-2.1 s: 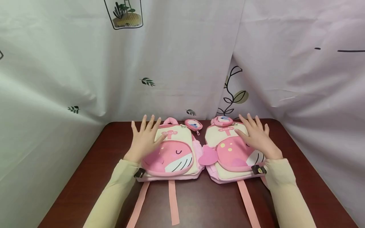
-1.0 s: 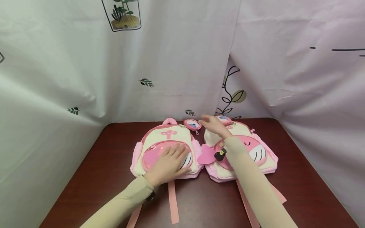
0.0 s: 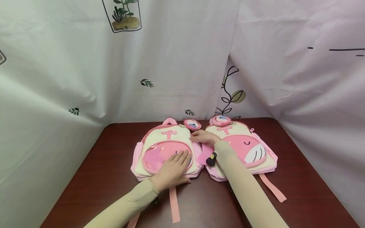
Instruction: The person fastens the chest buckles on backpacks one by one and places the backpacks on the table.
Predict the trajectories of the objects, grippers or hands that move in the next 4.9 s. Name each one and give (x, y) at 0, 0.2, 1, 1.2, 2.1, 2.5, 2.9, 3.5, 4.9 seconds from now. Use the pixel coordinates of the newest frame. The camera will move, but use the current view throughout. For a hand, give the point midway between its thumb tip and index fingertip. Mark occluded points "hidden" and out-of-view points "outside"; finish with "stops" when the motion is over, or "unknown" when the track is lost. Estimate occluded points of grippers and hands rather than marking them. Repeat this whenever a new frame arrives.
pink whale backpack: (168, 153) (168, 153) (167, 144) (169, 142) (176, 138) (168, 137) (163, 138) stops
left hand: (189, 170) (188, 169) (178, 154) (176, 151) (168, 140) (154, 135) (150, 132) (151, 126) (145, 126)
right hand: (188, 138) (188, 138) (184, 122) (184, 117) (181, 106) (173, 110) (167, 111) (167, 110) (178, 111)

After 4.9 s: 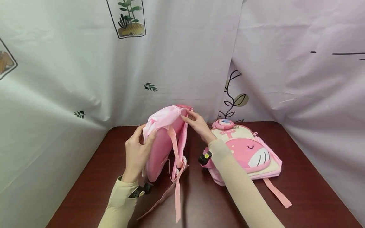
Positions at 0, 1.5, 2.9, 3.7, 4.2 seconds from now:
left hand: (149, 128) (138, 127) (139, 137) (139, 145) (136, 150)
right hand: (181, 114) (187, 121) (193, 121) (184, 133) (181, 140)

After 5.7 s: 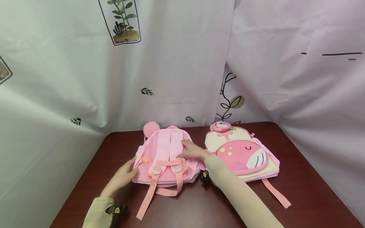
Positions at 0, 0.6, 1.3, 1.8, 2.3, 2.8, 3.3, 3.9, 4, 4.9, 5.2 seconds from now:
left hand: (134, 164) (138, 166) (136, 166) (140, 161) (161, 163) (162, 166) (160, 166) (169, 165) (172, 164) (170, 173) (167, 171)
right hand: (176, 150) (175, 149) (173, 148) (174, 155) (171, 161) (173, 164) (174, 159) (173, 163) stops

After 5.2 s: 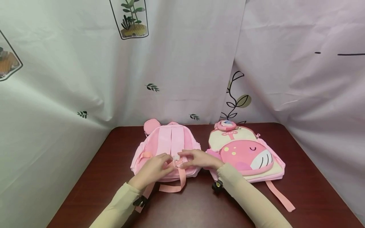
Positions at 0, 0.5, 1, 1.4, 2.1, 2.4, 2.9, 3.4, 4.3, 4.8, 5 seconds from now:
left hand: (170, 168) (167, 158) (163, 147) (160, 141) (158, 140) (157, 140) (158, 141) (159, 141) (165, 145) (166, 148) (166, 149)
right hand: (176, 163) (175, 160) (171, 160) (169, 158) (166, 158) (165, 158) (167, 151) (172, 143) (173, 143) (172, 146) (171, 147)

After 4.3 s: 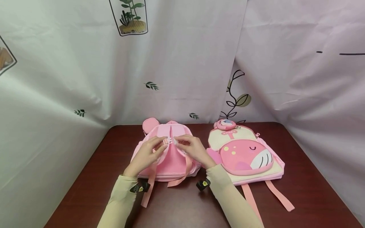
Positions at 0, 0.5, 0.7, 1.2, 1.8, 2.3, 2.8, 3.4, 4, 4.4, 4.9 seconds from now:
left hand: (164, 144) (166, 147) (165, 149) (166, 149) (164, 150) (165, 149) (166, 150) (166, 152) (165, 156) (164, 162) (163, 164)
right hand: (172, 143) (171, 145) (171, 146) (171, 148) (171, 147) (171, 148) (171, 149) (170, 151) (170, 155) (170, 159) (168, 160)

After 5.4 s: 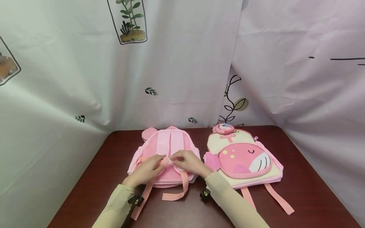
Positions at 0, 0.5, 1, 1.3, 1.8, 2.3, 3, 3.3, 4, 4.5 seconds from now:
left hand: (163, 163) (170, 159) (179, 154) (184, 149) (202, 149) (213, 157) (211, 162) stops
right hand: (168, 163) (182, 153) (200, 147) (210, 149) (222, 155) (222, 166) (221, 180) stops

